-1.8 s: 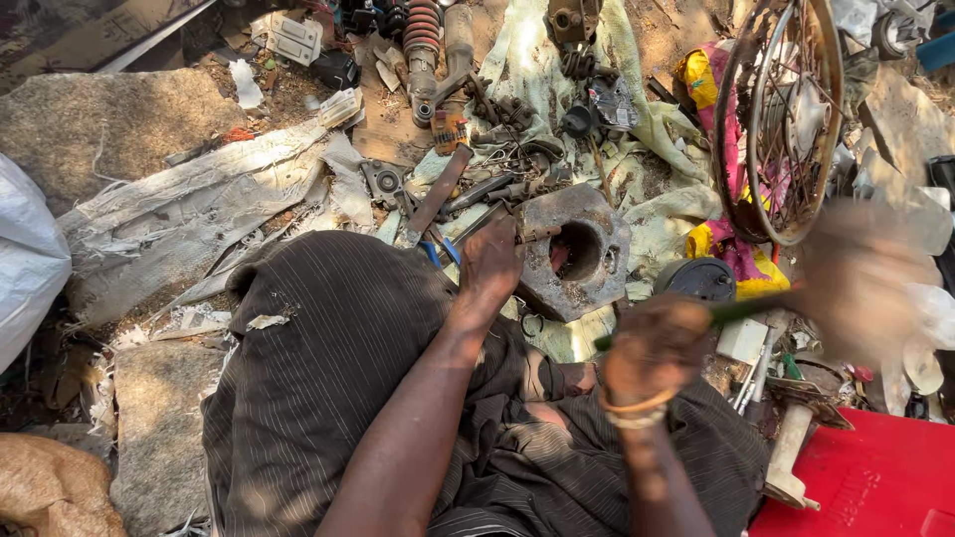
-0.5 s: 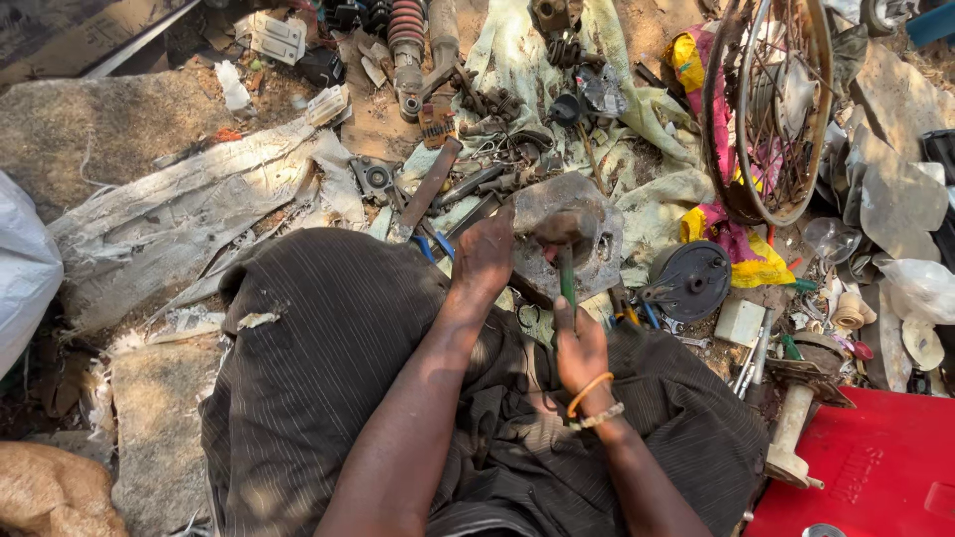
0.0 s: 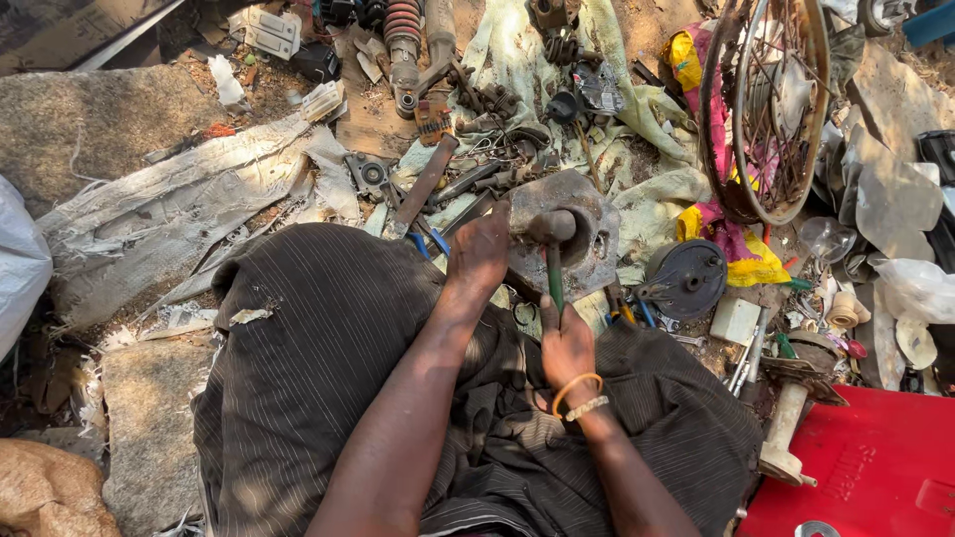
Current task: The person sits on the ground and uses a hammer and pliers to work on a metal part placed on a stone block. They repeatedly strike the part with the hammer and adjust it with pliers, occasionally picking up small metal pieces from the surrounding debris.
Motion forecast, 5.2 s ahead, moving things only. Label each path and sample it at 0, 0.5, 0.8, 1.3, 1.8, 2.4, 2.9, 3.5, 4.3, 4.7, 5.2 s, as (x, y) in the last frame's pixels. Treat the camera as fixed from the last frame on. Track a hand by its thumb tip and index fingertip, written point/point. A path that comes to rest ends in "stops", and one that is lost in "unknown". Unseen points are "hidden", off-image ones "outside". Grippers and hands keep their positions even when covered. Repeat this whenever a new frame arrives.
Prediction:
green-handled hammer: (554, 268) (575, 259) (766, 227) (713, 231) (572, 352) (558, 340) (558, 311) (567, 350) stops
small metal tube piece: (524, 224) (526, 219) (523, 216) (509, 230) (512, 219) (495, 301) outside hidden hidden hidden hidden
small metal pin with pale tip: hidden hidden hidden hidden hidden hidden hidden hidden hidden (628, 305) (622, 355)
left hand: (500, 232)/(506, 208) (491, 229)/(499, 219) (489, 223)/(491, 203) (500, 227)/(496, 207) (517, 220)/(520, 204) (511, 328)/(498, 286) outside (511, 255)/(499, 240) (550, 250)/(547, 252) (628, 318)/(630, 277) (633, 372)/(635, 339)
right hand: (545, 292)/(551, 313) (561, 276)/(560, 305) (703, 305)/(668, 321) (676, 302)/(648, 322) (577, 359)/(557, 386) (537, 351)/(534, 352) (525, 319)/(524, 330) (548, 368)/(573, 337) (611, 358)/(600, 342) (633, 350)/(616, 325) (640, 366)/(612, 354)

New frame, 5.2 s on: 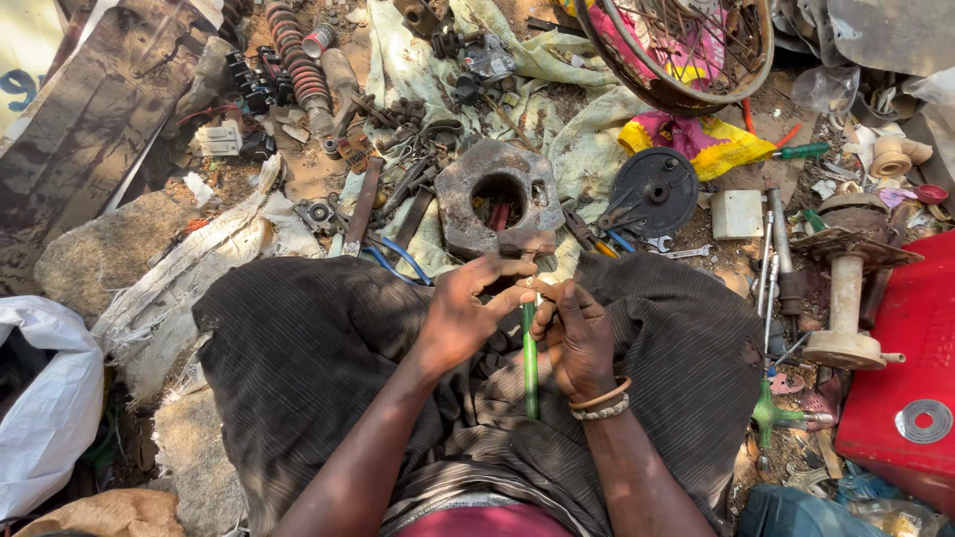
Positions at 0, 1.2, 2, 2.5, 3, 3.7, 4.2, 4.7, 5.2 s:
small metal pin with pale tip: (537, 288) (184, 344) hidden hidden hidden hidden hidden hidden hidden
orange ribbed electrical part: (355, 151) (355, 151) (355, 151) (355, 151) (367, 138) (386, 117) (527, 235) (538, 252) (904, 175)
left hand: (533, 299)/(531, 268) (193, 366)/(173, 351) (301, 181)/(295, 180) (354, 154)/(345, 132) (378, 151)/(342, 127) (372, 109)/(377, 105) (514, 239)/(511, 213) (511, 225)/(517, 237) (347, 217)/(356, 206)
right hand: (572, 293)/(545, 292) (512, 308)/(503, 304) (564, 287)/(559, 284) (571, 207)/(571, 207) (557, 212)/(558, 212) (557, 211)/(556, 212) (552, 222)/(535, 212) (554, 242)/(540, 234) (763, 141)/(749, 96)

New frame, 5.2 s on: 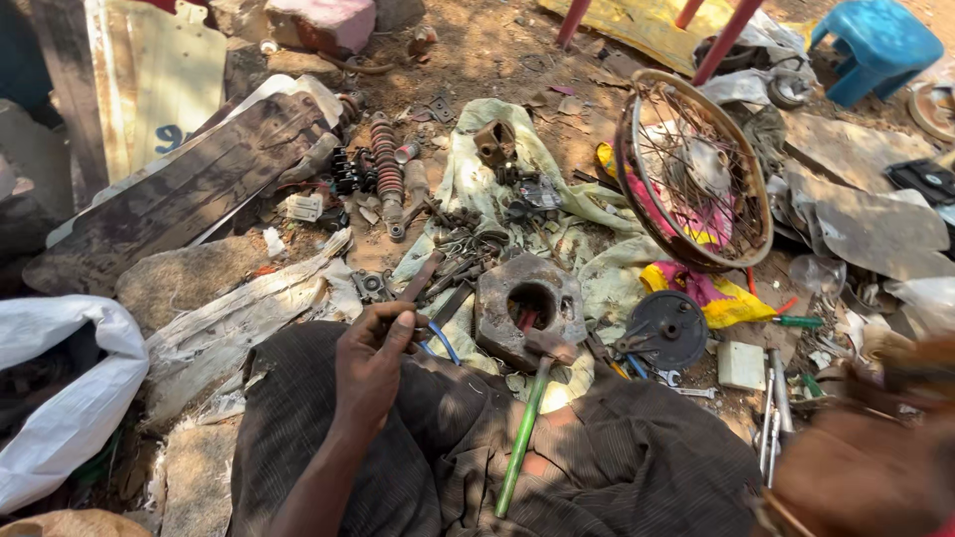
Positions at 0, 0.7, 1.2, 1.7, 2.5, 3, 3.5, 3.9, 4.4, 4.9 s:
twin-dial gauge assembly: (537, 194) (537, 194) (537, 194) (537, 194) (589, 290) (462, 207) (435, 119) stops
rusty metal fitting with stem: (506, 175) (506, 175) (506, 175) (506, 175) (506, 175) (506, 175) (526, 214) (547, 254) (586, 320) (594, 319)
left hand: (406, 319)/(414, 310) (292, 362)/(290, 349) (446, 321)/(440, 312) (532, 234)/(523, 219) (584, 278)/(563, 248) (473, 197)/(445, 169) (510, 204)/(513, 181) (547, 267)/(534, 232) (574, 306)/(565, 283) (594, 327)/(582, 312)
right hand: (783, 328)/(769, 287) (522, 356)/(524, 335) (589, 341)/(586, 335) (601, 322)/(597, 319) (630, 315)/(623, 314) (622, 318)/(614, 317) (605, 327)/(599, 328) (606, 314)/(594, 314) (599, 319)/(580, 302) (598, 320)/(584, 317)

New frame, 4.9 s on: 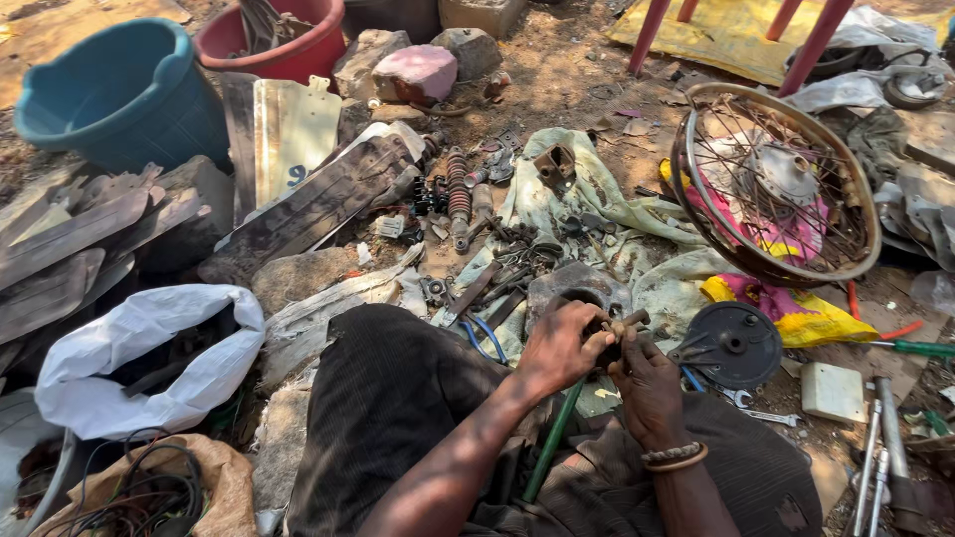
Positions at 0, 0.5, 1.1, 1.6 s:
rusty metal fitting with stem: (618, 331) (628, 338) (594, 346) (604, 346)
left hand: (612, 337)/(604, 323) (613, 356)/(618, 330) (586, 343)/(581, 325) (578, 354)/(581, 327)
right hand: (630, 337)/(618, 334) (637, 347)/(635, 340) (602, 356)/(597, 345) (619, 354)/(613, 340)

